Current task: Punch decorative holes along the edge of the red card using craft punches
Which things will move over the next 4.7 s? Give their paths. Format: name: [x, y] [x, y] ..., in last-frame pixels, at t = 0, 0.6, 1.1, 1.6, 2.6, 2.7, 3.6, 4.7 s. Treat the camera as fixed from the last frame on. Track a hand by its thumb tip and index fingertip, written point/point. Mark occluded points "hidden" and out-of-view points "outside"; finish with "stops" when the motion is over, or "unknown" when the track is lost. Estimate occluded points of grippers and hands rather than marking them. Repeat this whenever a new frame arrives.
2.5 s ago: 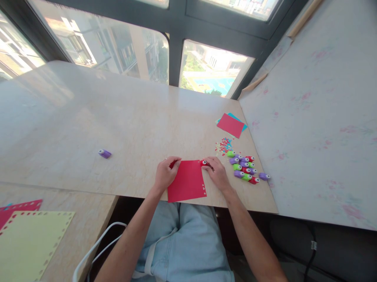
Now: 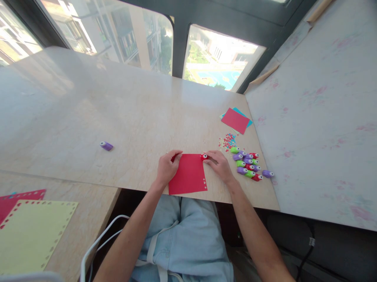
right hand: [205, 160]/[203, 153] [205, 162]/[203, 155] [205, 164]/[202, 157] [206, 161]/[203, 153] [206, 160]/[202, 153] [207, 161]/[203, 153] [208, 161]/[207, 155] [202, 157]/[209, 165]

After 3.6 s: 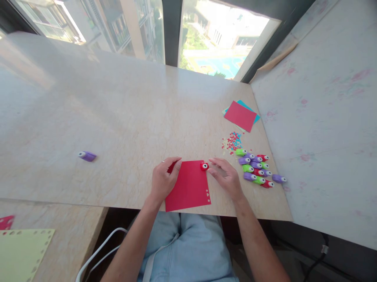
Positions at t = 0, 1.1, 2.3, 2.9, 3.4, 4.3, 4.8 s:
red craft punch: [204, 166] [204, 168] [204, 167] [206, 166] [213, 161] [225, 160] [230, 168]
right hand: [211, 169]/[209, 161] [204, 164]/[212, 173] [204, 164]/[212, 173] [204, 172]/[205, 161] [209, 163]/[211, 157] [226, 162]/[225, 161] [232, 161]/[227, 157]

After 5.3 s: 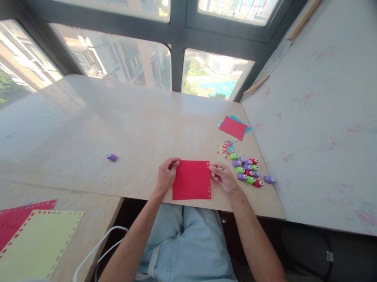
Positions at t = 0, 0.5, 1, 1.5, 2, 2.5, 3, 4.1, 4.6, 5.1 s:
red craft punch: [217, 169] [213, 171] [208, 172] [208, 173] [209, 172] [209, 171] [211, 171] [220, 169] [202, 147] [181, 149]
left hand: [178, 161]/[180, 160] [191, 172]/[191, 161] [194, 169]/[195, 165] [194, 171]/[195, 173] [194, 171]/[195, 174] [194, 170]/[194, 173] [193, 167]/[194, 167] [191, 167]/[194, 162] [191, 172]/[196, 163] [191, 173]/[197, 169]
right hand: [210, 167]/[210, 171] [203, 170]/[203, 174] [198, 172]/[198, 176] [198, 172]/[198, 176] [199, 173]/[198, 176] [199, 172]/[199, 175] [203, 167]/[203, 170] [219, 160]/[216, 161] [198, 150]/[200, 145] [180, 153]/[177, 149]

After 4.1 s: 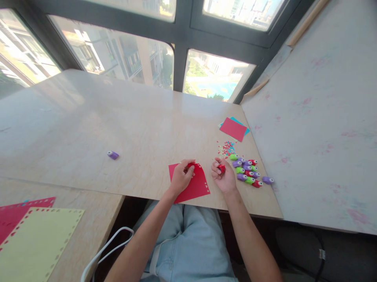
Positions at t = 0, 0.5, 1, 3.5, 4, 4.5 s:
red craft punch: [221, 168] [205, 147] [183, 148] [120, 151] stops
left hand: [193, 166]/[195, 161] [193, 171]/[198, 163] [193, 172]/[199, 168] [195, 172]/[199, 164] [195, 168]/[196, 160] [194, 166]/[195, 162]
right hand: [220, 160]/[217, 160] [200, 149]/[202, 145] [182, 152]/[179, 148] [169, 159]/[167, 157] [230, 166]/[234, 158] [229, 167]/[234, 160]

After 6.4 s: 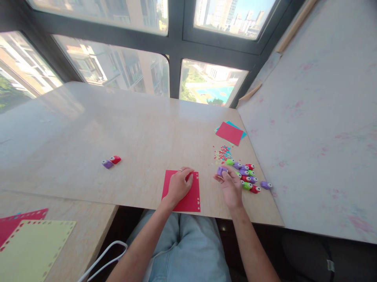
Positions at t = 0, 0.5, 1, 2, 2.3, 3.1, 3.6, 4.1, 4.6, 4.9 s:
purple craft punch: [222, 172] [212, 179] [212, 178] [203, 181] [202, 181] [202, 181] [201, 180] stops
right hand: [224, 172]/[223, 167] [212, 180]/[211, 174] [212, 180]/[211, 174] [205, 183]/[198, 177] [205, 184]/[197, 178] [204, 183]/[197, 178] stops

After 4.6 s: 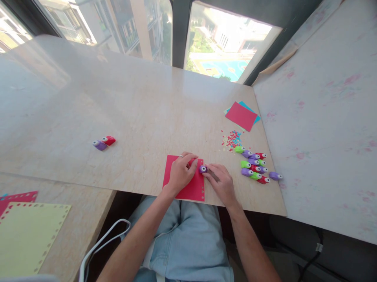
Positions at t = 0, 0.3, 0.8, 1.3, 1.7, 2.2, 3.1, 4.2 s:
right hand: [206, 173]/[204, 165] [207, 171]/[204, 163] [207, 170]/[203, 161] [206, 172]/[202, 162] [206, 170]/[202, 161] [205, 170]/[202, 161] [206, 164]/[209, 174] [201, 167]/[211, 177]

